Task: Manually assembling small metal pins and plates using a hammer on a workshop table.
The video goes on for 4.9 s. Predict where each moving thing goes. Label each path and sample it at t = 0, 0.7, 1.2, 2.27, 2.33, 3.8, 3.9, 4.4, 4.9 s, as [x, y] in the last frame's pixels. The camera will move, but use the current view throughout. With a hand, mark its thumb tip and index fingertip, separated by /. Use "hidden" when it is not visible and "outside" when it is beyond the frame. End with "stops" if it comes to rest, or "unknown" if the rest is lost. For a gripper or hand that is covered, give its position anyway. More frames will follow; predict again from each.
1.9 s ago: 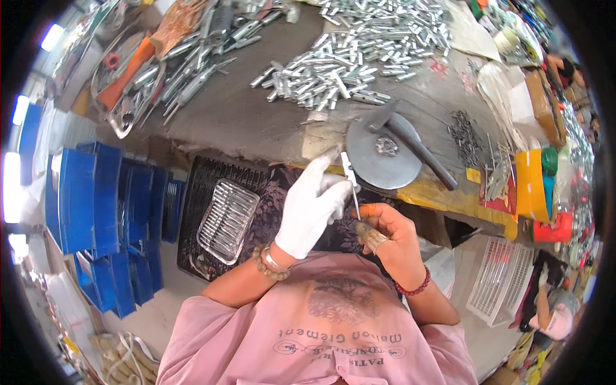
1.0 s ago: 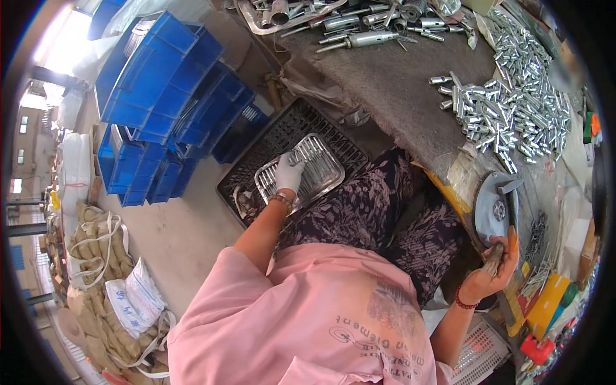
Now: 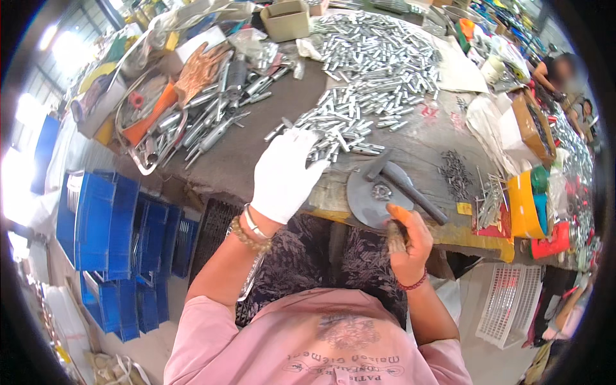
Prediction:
thin metal rod: hidden hidden hidden [376, 210] [375, 209] [389, 213] [383, 211] hidden hidden
left hand: [322, 159]/[315, 133] [344, 202]/[354, 193] [347, 207]/[351, 195] [353, 209]/[356, 200] stops
right hand: [392, 229]/[390, 208] [471, 217]/[478, 205] [464, 231]/[470, 220] [392, 220]/[389, 213] [392, 219]/[389, 212] [422, 189]/[418, 179] [400, 204]/[395, 194] [385, 210]/[377, 196] [381, 209]/[374, 199]

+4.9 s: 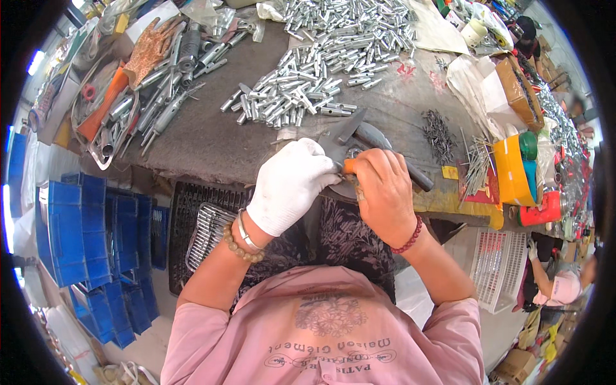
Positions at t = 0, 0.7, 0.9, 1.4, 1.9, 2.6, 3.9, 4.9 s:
dark-handled hammer: [379, 142] [401, 179] [377, 177] [381, 153] stops
slotted silver metal tube: [338, 173] [337, 174] [335, 173] [334, 182] [323, 182] [205, 239] hidden hidden
thin metal rod: hidden [367, 180] [361, 179] [354, 201] [334, 214] hidden hidden hidden
left hand: [330, 182]/[330, 170] [327, 183]/[329, 171] [325, 182]/[327, 170] [323, 184]/[332, 168] [322, 202]/[304, 166] [213, 238]/[202, 235] [250, 131]/[244, 93] [320, 178]/[329, 167]
right hand: [358, 178]/[350, 167] [412, 208]/[409, 179] [400, 205]/[384, 172] [373, 219]/[373, 203] [340, 244]/[337, 225] [370, 178]/[383, 147] [346, 200]/[353, 168] [448, 198]/[448, 186]

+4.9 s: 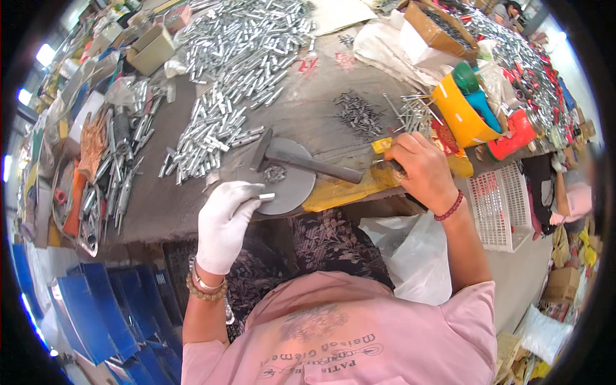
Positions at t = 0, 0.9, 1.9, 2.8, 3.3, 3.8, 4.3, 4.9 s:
thin metal rod: hidden [282, 191] [294, 188] [297, 187] [291, 189] [285, 191] [295, 181] [295, 188]
right hand: [399, 170]/[392, 159] [306, 193]/[296, 187] [345, 159]/[336, 149] [357, 158]/[358, 144] [285, 189]/[277, 180] [295, 183]/[279, 175] [324, 198]/[315, 186] [384, 156]/[379, 137]

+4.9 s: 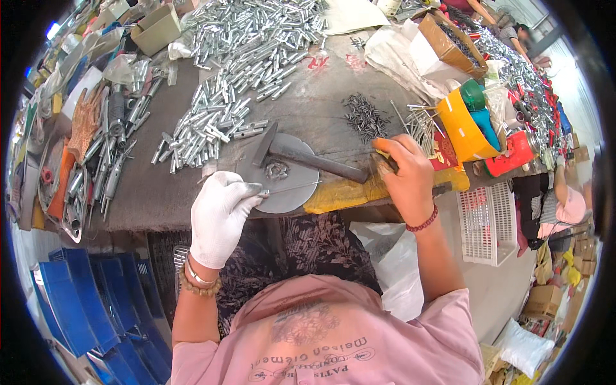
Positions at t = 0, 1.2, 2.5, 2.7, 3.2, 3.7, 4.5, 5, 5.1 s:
dark-handled hammer: [308, 160] [308, 160] [308, 160] [308, 160] [305, 189] [296, 154] stops
slotted silver metal tube: [262, 193] [263, 192] [265, 189] [269, 190] [267, 191] [267, 193] [259, 203] [183, 247] [179, 262]
thin metal rod: [294, 188] [295, 186] [294, 185] [294, 185] [291, 186] [291, 192] [278, 230] [214, 263] hidden
left hand: [253, 200]/[254, 189] [256, 201]/[255, 189] [261, 199]/[256, 190] [260, 199]/[257, 187] [261, 199]/[260, 187] [259, 202]/[261, 190] [258, 221]/[241, 195] [192, 254]/[172, 241] [190, 268]/[173, 263]
right hand: [384, 162]/[382, 143] [377, 150]/[372, 138] [283, 191]/[274, 186] [318, 174]/[300, 147] [344, 205]/[314, 187] [320, 205]/[309, 187] [291, 255]/[282, 242] [312, 196]/[299, 174] [308, 194]/[298, 173]

